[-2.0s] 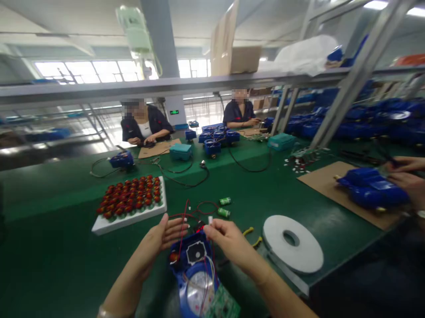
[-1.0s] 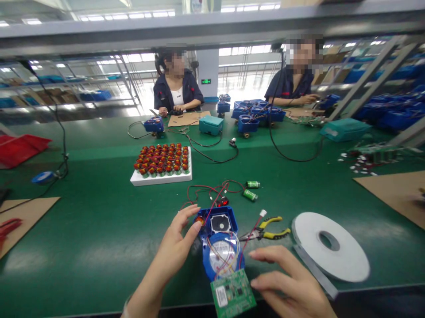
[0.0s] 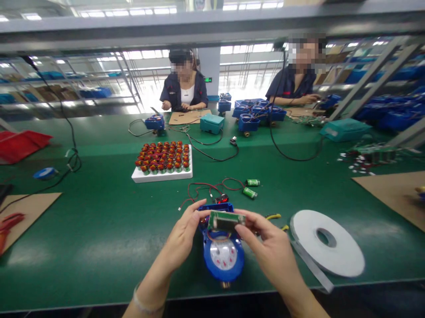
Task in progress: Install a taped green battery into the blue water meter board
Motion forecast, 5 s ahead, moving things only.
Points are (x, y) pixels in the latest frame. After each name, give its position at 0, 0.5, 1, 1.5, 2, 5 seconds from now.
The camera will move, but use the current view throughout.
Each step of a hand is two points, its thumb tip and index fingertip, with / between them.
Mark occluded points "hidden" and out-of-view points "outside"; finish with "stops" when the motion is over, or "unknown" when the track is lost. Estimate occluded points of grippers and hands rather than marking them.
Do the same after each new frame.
blue water meter: (222, 247) (223, 245) (221, 243) (220, 263) (210, 291) (102, 184)
green circuit board: (226, 222) (220, 215) (219, 216) (225, 298) hidden hidden
left hand: (199, 211)/(214, 213) (214, 215)/(204, 200) (213, 222)/(210, 211) (214, 301)/(201, 232) (201, 313)/(195, 261) unknown
right hand: (238, 225)/(233, 214) (227, 211)/(227, 201) (224, 214)/(231, 200) (241, 296)/(242, 225) outside/(250, 271) (245, 269)/(238, 268)

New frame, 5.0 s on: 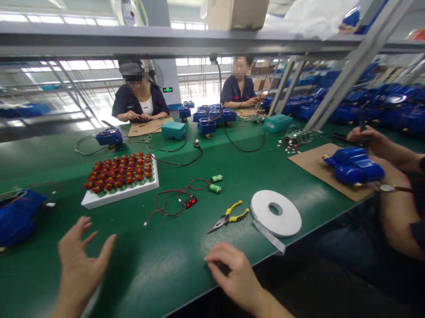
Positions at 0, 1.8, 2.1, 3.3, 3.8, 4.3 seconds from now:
white tape roll: (276, 210) (276, 210) (274, 206) (267, 190) stops
right hand: (213, 258)/(207, 261) (238, 189)/(240, 178) unknown

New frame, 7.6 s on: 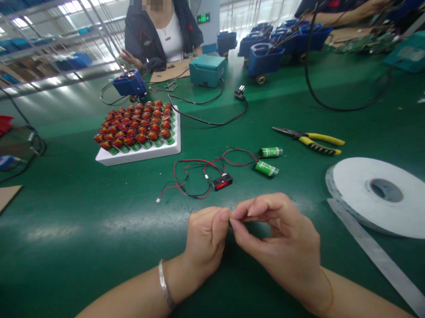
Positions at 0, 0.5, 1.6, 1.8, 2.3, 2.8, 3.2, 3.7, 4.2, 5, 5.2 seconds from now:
left hand: (226, 209)/(220, 235) (224, 208)/(221, 235) (220, 206)/(221, 235) (222, 208)/(223, 236) (220, 205)/(223, 237) (221, 204)/(223, 236) (220, 204)/(224, 244) (222, 205)/(221, 241) stops
right hand: (237, 218)/(250, 215) (233, 216)/(250, 210) (232, 218)/(253, 209) (233, 218)/(252, 209) (232, 217)/(253, 208) (232, 215)/(255, 207) (231, 211)/(256, 201) (232, 218)/(253, 209) stops

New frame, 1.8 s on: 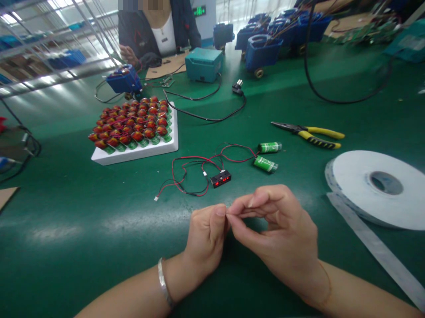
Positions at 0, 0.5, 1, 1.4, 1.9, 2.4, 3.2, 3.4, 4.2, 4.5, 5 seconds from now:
left hand: (220, 204)/(222, 233) (218, 201)/(223, 234) (219, 201)/(222, 232) (218, 200)/(223, 241) (220, 202)/(220, 238) (223, 201)/(223, 235) (221, 200)/(221, 239) (223, 200)/(221, 237) (222, 198)/(222, 236) (222, 198)/(222, 235) (220, 196)/(222, 236)
right hand: (232, 215)/(251, 205) (231, 213)/(252, 204) (231, 211)/(254, 203) (230, 207)/(255, 197) (230, 214)/(252, 205) (229, 212)/(252, 201) stops

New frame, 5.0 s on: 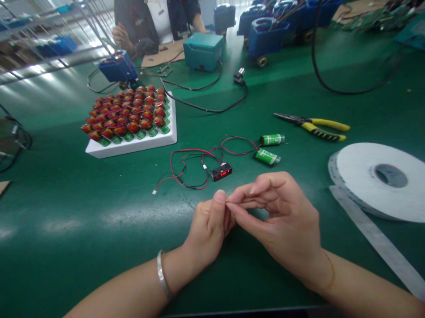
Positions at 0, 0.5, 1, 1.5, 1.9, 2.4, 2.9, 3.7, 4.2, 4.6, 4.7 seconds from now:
left hand: (221, 188)/(223, 230) (223, 189)/(223, 230) (221, 188)/(222, 230) (224, 187)/(223, 226) (224, 189)/(225, 227) (219, 186)/(221, 229) (223, 187)/(225, 228) (218, 184)/(221, 231) (205, 177)/(211, 217) (202, 177)/(201, 208) (202, 177)/(201, 207)
right hand: (232, 204)/(255, 193) (232, 200)/(256, 189) (233, 203)/(251, 196) (236, 201)/(249, 200) (236, 201)/(249, 205) (235, 201)/(250, 198) (235, 201)/(247, 202) (245, 221)/(226, 216) (256, 196)/(248, 189) (249, 187)/(255, 182) (252, 185)/(259, 179)

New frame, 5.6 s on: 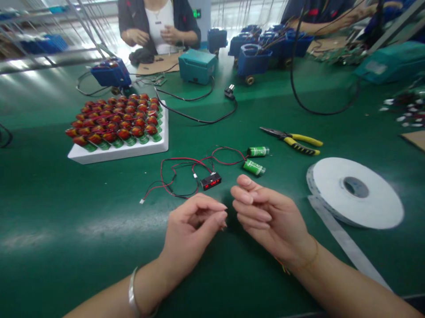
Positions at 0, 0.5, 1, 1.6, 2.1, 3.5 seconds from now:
left hand: (224, 213)/(225, 211) (234, 215)/(228, 216) (227, 208)/(221, 211) (222, 206)/(218, 211) (225, 208)/(220, 212) (217, 200)/(216, 207)
right hand: (249, 196)/(248, 183) (235, 204)/(238, 192) (230, 202)/(237, 195) (230, 203)/(238, 197) (231, 201)/(240, 194) (230, 186)/(237, 178)

